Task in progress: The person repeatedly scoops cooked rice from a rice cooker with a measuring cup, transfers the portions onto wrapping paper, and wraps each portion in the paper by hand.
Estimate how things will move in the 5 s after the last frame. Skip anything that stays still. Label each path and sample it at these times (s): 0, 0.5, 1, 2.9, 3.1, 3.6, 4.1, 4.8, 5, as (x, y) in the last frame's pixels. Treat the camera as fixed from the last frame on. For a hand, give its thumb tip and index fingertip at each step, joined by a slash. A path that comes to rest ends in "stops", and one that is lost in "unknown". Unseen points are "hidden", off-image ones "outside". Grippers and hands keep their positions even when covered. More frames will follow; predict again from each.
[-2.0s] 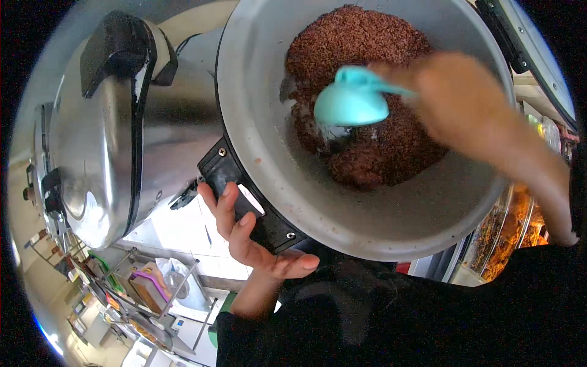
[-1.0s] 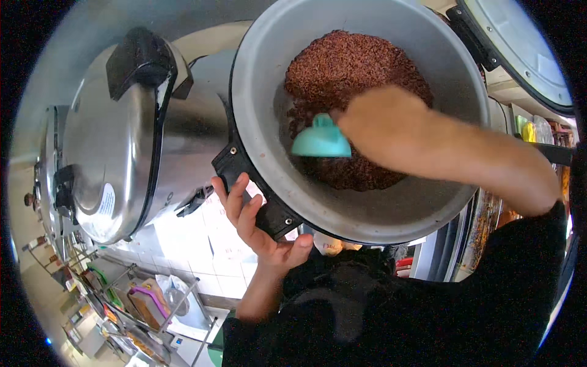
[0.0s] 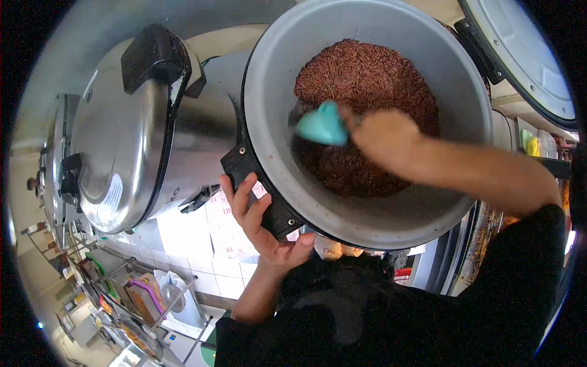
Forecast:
teal measuring cup: (323, 127) (335, 135) (349, 188) (264, 201) (264, 149) (313, 137) hidden hidden hidden
pink printed wrapping paper: (231, 231) (231, 231) (231, 231) (231, 231) (231, 231) (234, 228) (238, 224) (251, 229) (255, 228)
portion of red rice: hidden hidden (343, 201) hidden (244, 220) stops
left hand: (318, 238)/(266, 195) (303, 230)/(264, 199) (308, 235)/(268, 200) (266, 262)/(255, 241) (321, 324)/(330, 285) (281, 263)/(276, 241) (274, 259)/(269, 233) (224, 221)/(227, 213) (228, 220)/(234, 217)
right hand: (373, 129)/(350, 100) (375, 115)/(358, 106) (400, 202)/(392, 179) (276, 238)/(261, 214) (274, 253)/(249, 248) (365, 268)/(379, 257) (282, 257)/(282, 235) (295, 208)/(295, 206) (296, 203)/(300, 200)

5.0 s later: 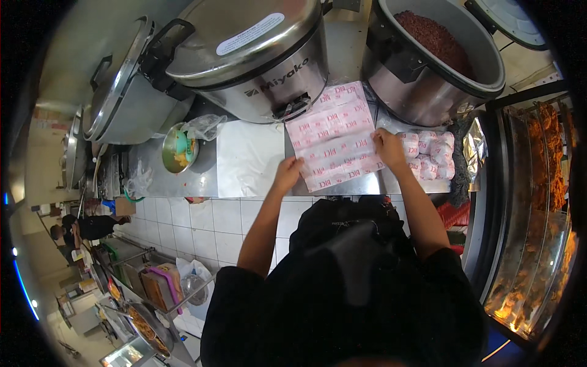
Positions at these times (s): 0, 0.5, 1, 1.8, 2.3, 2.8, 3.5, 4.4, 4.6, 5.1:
teal measuring cup: (415, 37) (415, 37) (415, 37) (415, 37) (415, 37) (415, 37) (415, 37) (415, 37) (415, 37) (387, 54)
pink printed wrapping paper: (338, 154) (338, 151) (335, 150) (338, 160) (341, 156) (337, 153) (355, 129) (428, 146) stops
left hand: (301, 159)/(305, 159) (310, 142)/(305, 139) (327, 129)/(325, 124) (326, 188)/(322, 170) (323, 150)/(324, 141) (330, 167)/(325, 156) (347, 153)/(339, 118) (404, 143)/(403, 138) (391, 119)/(396, 129) (384, 135)/(385, 144)
right hand: (374, 136)/(376, 135) (341, 187)/(339, 169) (340, 185)/(338, 168) (366, 172)/(360, 160) (356, 146)/(354, 139) (349, 164)/(350, 147) (348, 141)/(359, 110) (465, 130)/(476, 110) (452, 42)/(449, 29) (412, 66)/(414, 60)

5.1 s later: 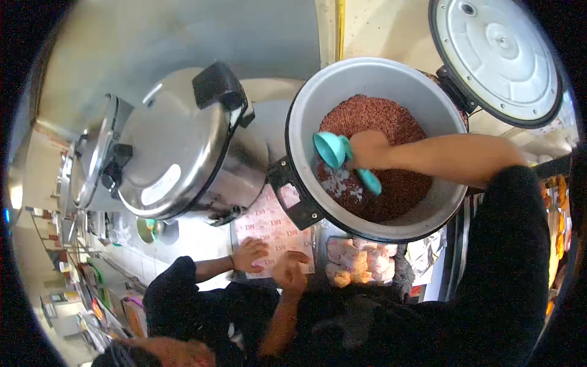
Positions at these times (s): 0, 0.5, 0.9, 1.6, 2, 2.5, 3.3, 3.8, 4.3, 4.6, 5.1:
teal measuring cup: (332, 150) (371, 196) (377, 192) (338, 178) (356, 197) (344, 191) (322, 252) (387, 132) (334, 145) (340, 187) (327, 234)
portion of red rice: hidden hidden hidden hidden (351, 209) (340, 203) (312, 253) (383, 129) (327, 155) (333, 193) (319, 236)
left hand: (294, 260)/(304, 260) (335, 255)/(273, 214) (334, 262)/(271, 224) (333, 281)/(303, 231) (335, 275)/(292, 238) (333, 249)/(272, 219) (292, 266)/(281, 243) (297, 246)/(277, 204) (307, 256)/(275, 195) (315, 252)/(274, 196) (288, 273)/(277, 248)
right hand: (357, 165)/(363, 155) (392, 176)/(373, 164) (401, 191)/(385, 176) (367, 183)/(363, 169) (399, 194)/(384, 180) (372, 198)/(370, 196) (351, 285)/(341, 275) (413, 161)/(412, 166) (356, 160)/(358, 157) (374, 201)/(372, 194) (356, 269)/(347, 256)

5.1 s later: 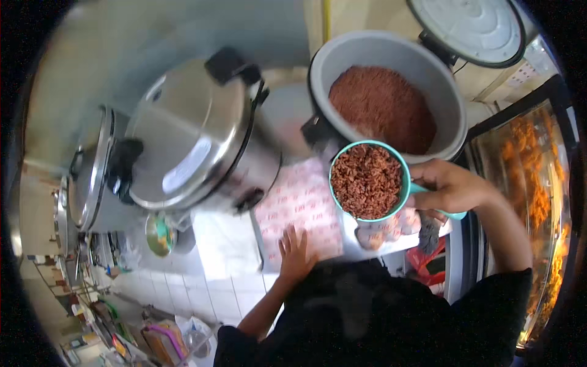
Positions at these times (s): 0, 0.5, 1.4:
teal measuring cup: (371, 181) (304, 221) (380, 97)
portion of red rice: (366, 182) (331, 204) (301, 222)
left hand: (318, 254)/(302, 231) (307, 270)/(295, 248) (293, 266)/(293, 257)
right hand: (407, 205)/(394, 198) (330, 231)/(313, 210) (409, 157)/(425, 106)

